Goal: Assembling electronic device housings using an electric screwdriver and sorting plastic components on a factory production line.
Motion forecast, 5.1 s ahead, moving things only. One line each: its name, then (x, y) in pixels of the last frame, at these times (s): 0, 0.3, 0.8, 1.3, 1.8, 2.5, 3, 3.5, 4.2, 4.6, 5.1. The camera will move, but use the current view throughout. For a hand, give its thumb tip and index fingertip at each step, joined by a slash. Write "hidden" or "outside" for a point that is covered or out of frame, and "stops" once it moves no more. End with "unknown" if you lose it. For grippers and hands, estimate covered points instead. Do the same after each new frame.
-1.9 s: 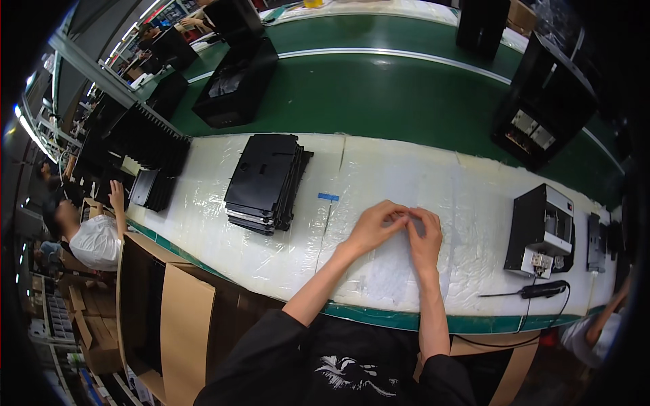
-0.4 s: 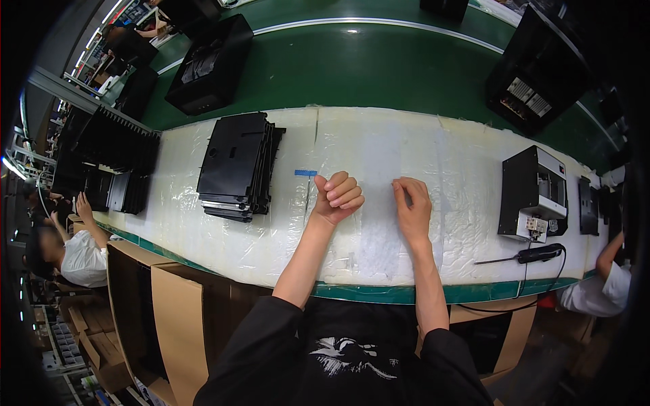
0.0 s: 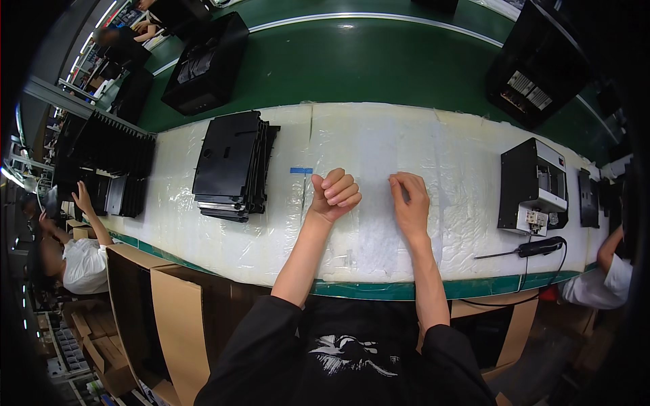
left hand: (311, 176)/(321, 189) (317, 182)/(327, 187) (322, 183)/(329, 189) (365, 190)/(362, 197) (379, 184)/(377, 201) (384, 189)/(380, 203) (382, 187)/(379, 202) (379, 179)/(382, 188) (384, 181)/(395, 182) (389, 183)/(401, 186) (374, 170)/(389, 168)
right hand: (395, 181)/(395, 179) (395, 181)/(395, 178) (394, 182)/(394, 180) (386, 194)/(391, 179) (383, 194)/(379, 183) (383, 194)/(379, 186) (384, 192)/(379, 189) (394, 189)/(402, 176) (399, 183)/(402, 183) stops

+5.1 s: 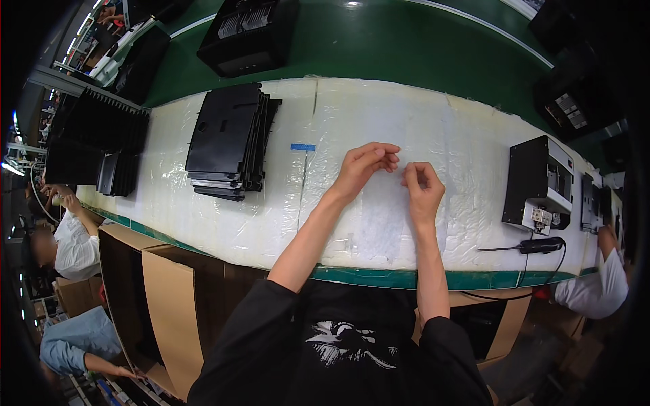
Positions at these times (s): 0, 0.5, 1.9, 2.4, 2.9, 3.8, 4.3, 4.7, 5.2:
left hand: (381, 151)/(396, 150) (372, 149)/(389, 143) (382, 157)/(395, 149) (390, 154)/(402, 145) (384, 152)/(394, 142) (384, 153)/(396, 140) (384, 154)/(394, 141) (381, 154)/(391, 140) (377, 154)/(388, 139)
right hand: (409, 166)/(408, 170) (399, 168)/(402, 169) (400, 167)/(403, 170) (408, 162)/(412, 166) (405, 160)/(403, 158) (410, 158)/(406, 155) (409, 160)/(404, 156) (407, 161)/(404, 159) (403, 162)/(401, 164)

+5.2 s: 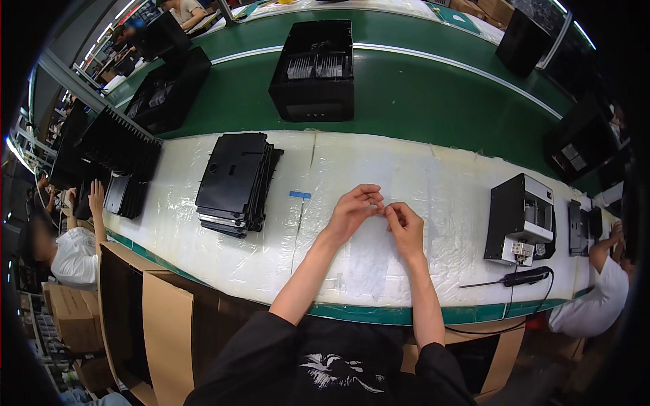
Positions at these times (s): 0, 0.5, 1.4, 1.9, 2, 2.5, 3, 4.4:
left hand: (365, 202)/(376, 188) (364, 206)/(372, 186) (369, 219)/(376, 191) (361, 208)/(368, 185) (360, 208)/(368, 185) (363, 209)/(375, 187) stops
right hand: (389, 209)/(387, 211) (381, 211)/(385, 212) (375, 216)/(384, 208) (382, 211)/(384, 210) (383, 210)/(384, 210) (391, 206)/(386, 209) (390, 207)/(386, 209) (397, 206)/(392, 206)

